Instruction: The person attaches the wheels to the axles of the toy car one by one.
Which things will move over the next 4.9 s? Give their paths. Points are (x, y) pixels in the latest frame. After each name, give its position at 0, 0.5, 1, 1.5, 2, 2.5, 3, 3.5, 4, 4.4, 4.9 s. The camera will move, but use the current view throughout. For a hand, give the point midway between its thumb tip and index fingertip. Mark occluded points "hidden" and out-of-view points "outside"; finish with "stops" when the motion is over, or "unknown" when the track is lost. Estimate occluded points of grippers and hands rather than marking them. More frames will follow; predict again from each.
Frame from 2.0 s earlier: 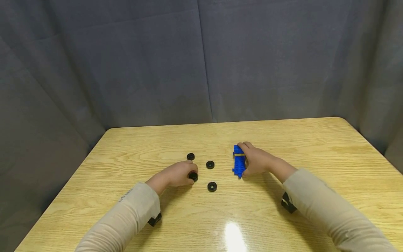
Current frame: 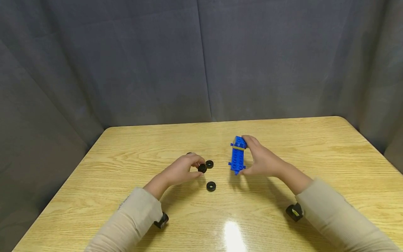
black toy wheel: (202, 168) (207, 169) (212, 168) (217, 167) (221, 167) (223, 167) (223, 167) (223, 166) (224, 168) (226, 171) (228, 171)
left hand: (205, 167) (209, 167) (213, 166) (218, 165) (222, 166) (224, 165) (225, 166) (224, 165) (225, 166) (227, 169) (229, 169)
right hand: (239, 152) (237, 154) (238, 154) (237, 154) (237, 155) (237, 155) (237, 156) (237, 156) (237, 157) (239, 161) (242, 161)

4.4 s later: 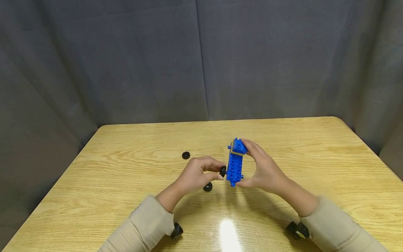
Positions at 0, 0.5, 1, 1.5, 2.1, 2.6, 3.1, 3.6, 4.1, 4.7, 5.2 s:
blue toy car chassis: (236, 162) (238, 162) (240, 161) (238, 161) (238, 160) (241, 160) (243, 161) (243, 163) (243, 164) (243, 166) (245, 168)
black toy wheel: (223, 171) (225, 171) (228, 170) (227, 172) (227, 170) (229, 169) (231, 170) (232, 173) (233, 175) stops
left hand: (224, 169) (226, 168) (229, 168) (229, 170) (228, 167) (224, 171) (217, 173) (211, 176) (210, 180) (211, 183) (212, 185)

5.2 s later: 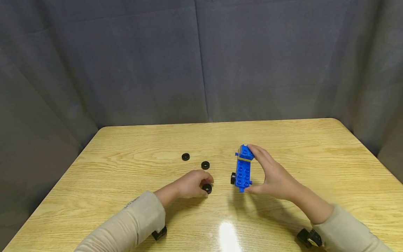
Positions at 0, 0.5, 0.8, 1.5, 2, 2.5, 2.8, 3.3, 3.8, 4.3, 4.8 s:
blue toy car chassis: (244, 169) (244, 169) (245, 169) (244, 170) (244, 168) (243, 168) (242, 169) (240, 170) (238, 172) stops
black toy wheel: (233, 178) (234, 179) (234, 179) (234, 179) (233, 179) (232, 178) (231, 179) (230, 181) (228, 184) stops
black toy wheel: (207, 188) (207, 190) (207, 190) (208, 181) (209, 176) (212, 170) (215, 167) (220, 163) (221, 159) (224, 157) (225, 157)
left hand: (211, 186) (210, 187) (210, 189) (211, 180) (211, 174) (214, 168) (217, 166) (222, 161) (223, 158) (225, 156) (226, 156)
right hand: (244, 165) (244, 166) (244, 166) (245, 166) (244, 165) (243, 165) (242, 166) (241, 167) (240, 168) stops

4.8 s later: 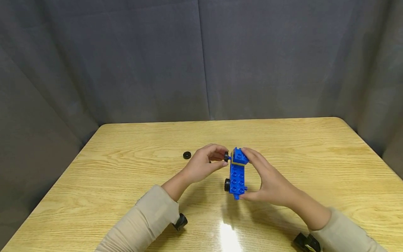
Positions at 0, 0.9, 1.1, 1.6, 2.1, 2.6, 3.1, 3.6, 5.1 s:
blue toy car chassis: (237, 173) (239, 173) (238, 173) (235, 173) (235, 172) (235, 172) (235, 171) (233, 171) (231, 182)
black toy wheel: (227, 185) (227, 183) (226, 184) (223, 184) (223, 183) (223, 182) (223, 183) (220, 181) (215, 187)
black toy wheel: (226, 157) (228, 155) (228, 155) (227, 156) (226, 154) (227, 155) (227, 156) (227, 155) (231, 167)
left hand: (228, 155) (229, 154) (228, 154) (228, 156) (226, 153) (227, 154) (228, 156) (228, 156) (229, 166)

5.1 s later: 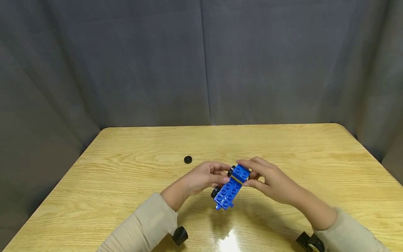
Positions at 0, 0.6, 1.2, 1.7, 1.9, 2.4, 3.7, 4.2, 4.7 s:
blue toy car chassis: (231, 187) (230, 187) (231, 183) (232, 178) (233, 179) (234, 183) (238, 177) (241, 170) (242, 166)
black toy wheel: (215, 192) (212, 187) (214, 179) (217, 167) (218, 167) (222, 168) (235, 161) (241, 155) (243, 151)
black toy wheel: (231, 172) (233, 172) (237, 171) (241, 169) (244, 169) hidden (255, 182) (257, 178) (256, 175)
left hand: (229, 171) (228, 171) (224, 168) (223, 167) (223, 166) (224, 166) (205, 156) (195, 152) (190, 150)
right hand: (240, 170) (242, 175) (243, 173) (245, 175) (244, 176) (242, 181) (243, 179) (244, 176) (243, 171)

